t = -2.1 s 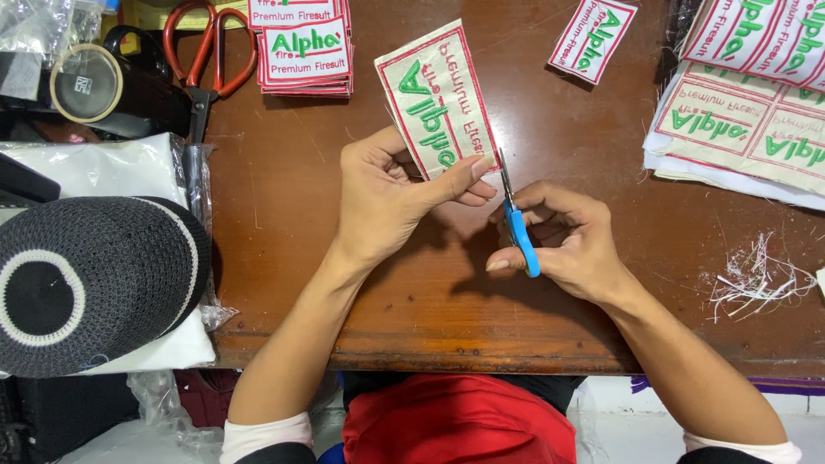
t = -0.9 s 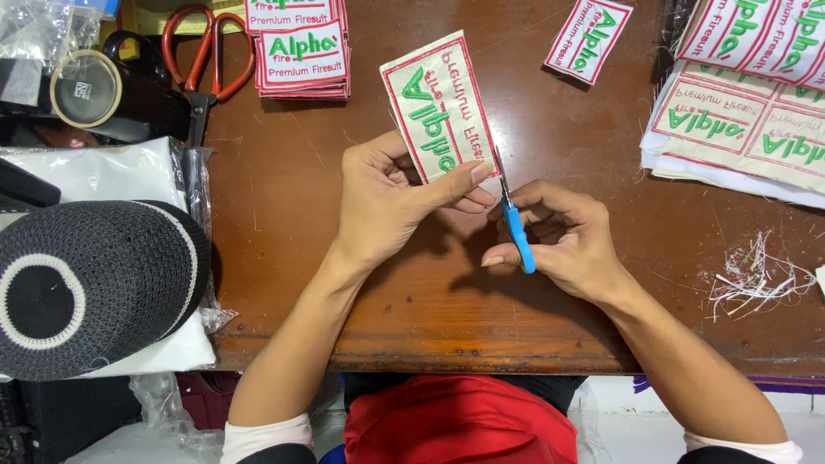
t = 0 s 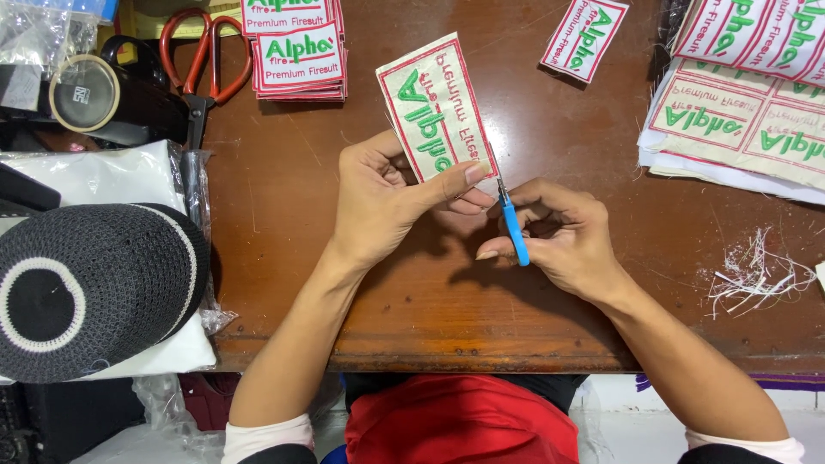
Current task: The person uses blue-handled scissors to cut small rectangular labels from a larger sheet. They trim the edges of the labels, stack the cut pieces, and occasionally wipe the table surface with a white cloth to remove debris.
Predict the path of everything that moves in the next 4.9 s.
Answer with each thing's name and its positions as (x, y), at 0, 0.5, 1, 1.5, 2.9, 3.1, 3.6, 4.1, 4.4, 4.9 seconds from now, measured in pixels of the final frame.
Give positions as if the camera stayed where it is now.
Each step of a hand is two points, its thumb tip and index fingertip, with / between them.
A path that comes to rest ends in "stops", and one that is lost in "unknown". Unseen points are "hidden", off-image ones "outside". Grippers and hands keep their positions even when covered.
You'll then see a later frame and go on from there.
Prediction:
embroidered Alpha fabric label: (437, 113) (432, 120) (441, 126) (442, 127) (441, 139) (443, 140) stops
left hand: (490, 174)/(472, 157) (474, 149)/(465, 146) (483, 156)/(472, 153) (484, 160)/(477, 157) (474, 154)/(461, 145) (473, 156)/(461, 147) (475, 153)/(462, 144) (478, 155)/(465, 143) stops

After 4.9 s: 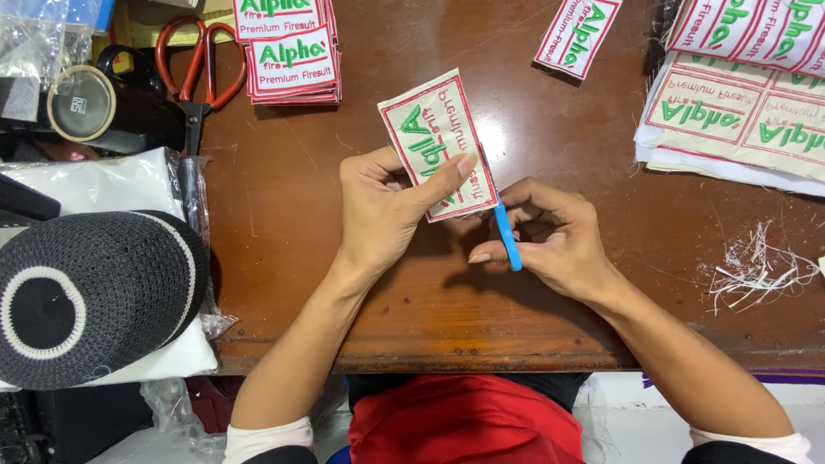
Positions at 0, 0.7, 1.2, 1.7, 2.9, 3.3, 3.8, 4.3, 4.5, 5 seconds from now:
embroidered Alpha fabric label: (438, 146) (437, 145) (444, 150) (443, 150) (443, 159) (444, 160) stops
left hand: (471, 161)/(459, 149) (470, 160)/(457, 149) (474, 163)/(462, 152) (474, 163)/(464, 151) (472, 152)/(457, 153) (475, 151)/(458, 156) (480, 155)/(463, 160) stops

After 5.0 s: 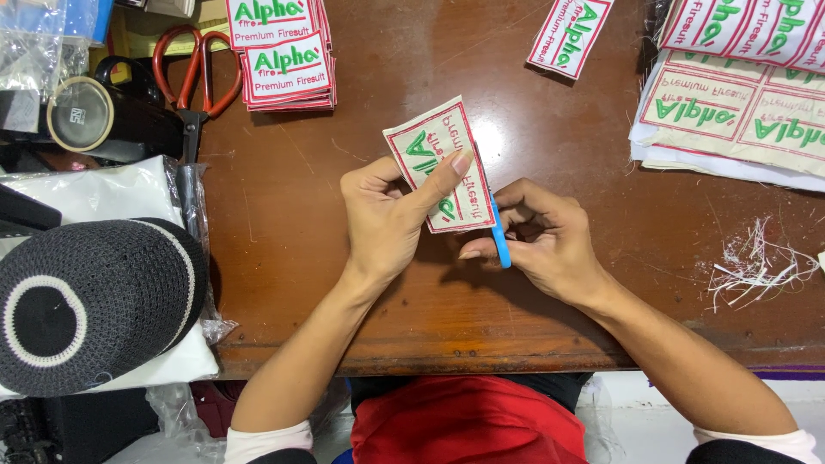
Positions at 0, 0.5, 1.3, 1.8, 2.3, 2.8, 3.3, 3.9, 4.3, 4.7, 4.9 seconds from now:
embroidered Alpha fabric label: (441, 165) (443, 166) (443, 169) (445, 183) (450, 186) (453, 190) (457, 192) (461, 195) stops
left hand: (474, 156)/(458, 166) (476, 157)/(459, 165) (467, 158)/(453, 155) (457, 154)/(446, 147) (459, 158)/(446, 151) (463, 162)/(452, 155) (465, 161)/(454, 158) (471, 167)/(462, 161) stops
right hand: (458, 255)/(477, 221) (456, 255)/(476, 219) (457, 258)/(477, 220) (461, 256)/(476, 222) (471, 241)/(481, 209) (471, 244)/(481, 210) (471, 238)/(480, 209) (476, 234)/(482, 207) (471, 233)/(483, 208) (475, 231)/(488, 204) (476, 229)/(489, 202)

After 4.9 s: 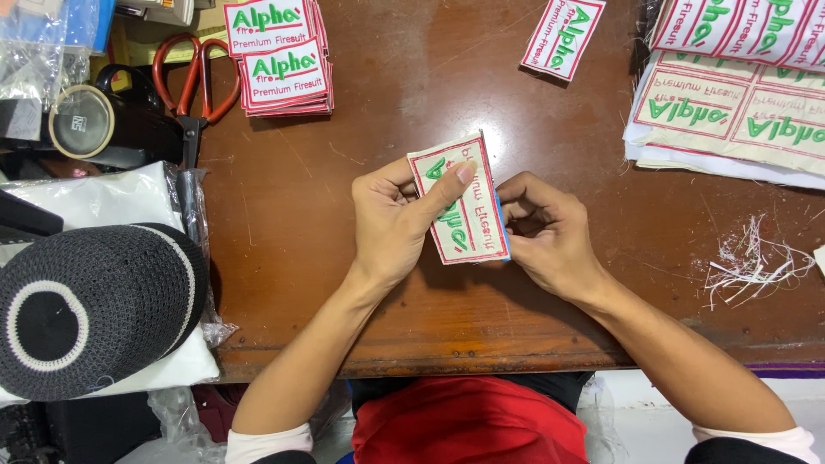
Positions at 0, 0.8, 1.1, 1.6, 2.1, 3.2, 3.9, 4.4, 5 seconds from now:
embroidered Alpha fabric label: (460, 198) (429, 170) (425, 166) (434, 171) (435, 177) (433, 175) (426, 172) (420, 166) (423, 174)
blue-handled scissors: (499, 205) (509, 179) (516, 181) (491, 209) (490, 210) (489, 212) stops
left hand: (469, 171)/(460, 166) (447, 146)/(438, 138) (448, 148)/(434, 132) (451, 156)/(432, 132) (449, 154)/(431, 139) (447, 156)/(427, 145) (444, 154)/(422, 140) (439, 151)/(416, 134) (438, 152)/(418, 142)
right hand: (472, 230)/(484, 204) (489, 220)/(499, 205) (490, 233)/(502, 192) (464, 257)/(479, 218) (459, 253)/(473, 217) (458, 259)/(473, 222) (459, 257)/(473, 220) (458, 260)/(472, 227) (455, 261)/(469, 229)

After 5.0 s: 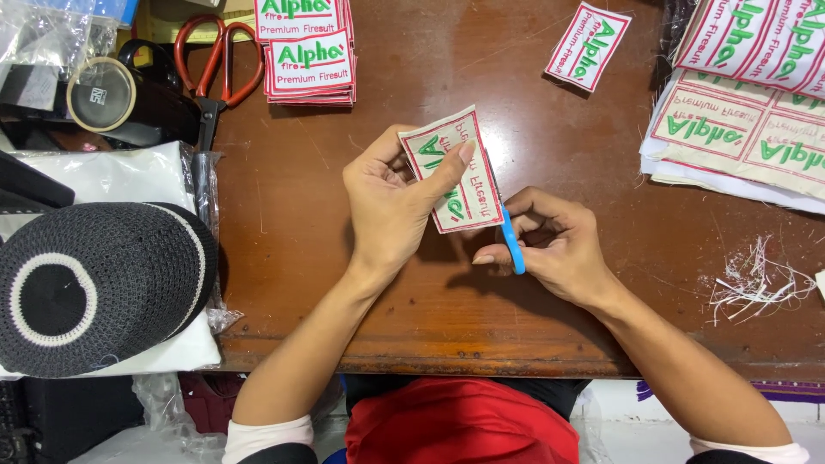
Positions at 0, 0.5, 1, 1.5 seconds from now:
embroidered Alpha fabric label: (451, 171) (453, 170) (452, 155) (493, 215)
blue-handled scissors: (505, 215) (508, 208) (549, 163) (592, 147)
left hand: (469, 150)/(448, 140) (467, 149)/(447, 141) (469, 143)/(447, 128) (518, 205)/(503, 179)
right hand: (473, 260)/(490, 230) (481, 251)/(497, 224) (512, 195)/(529, 179) (538, 176)/(573, 146)

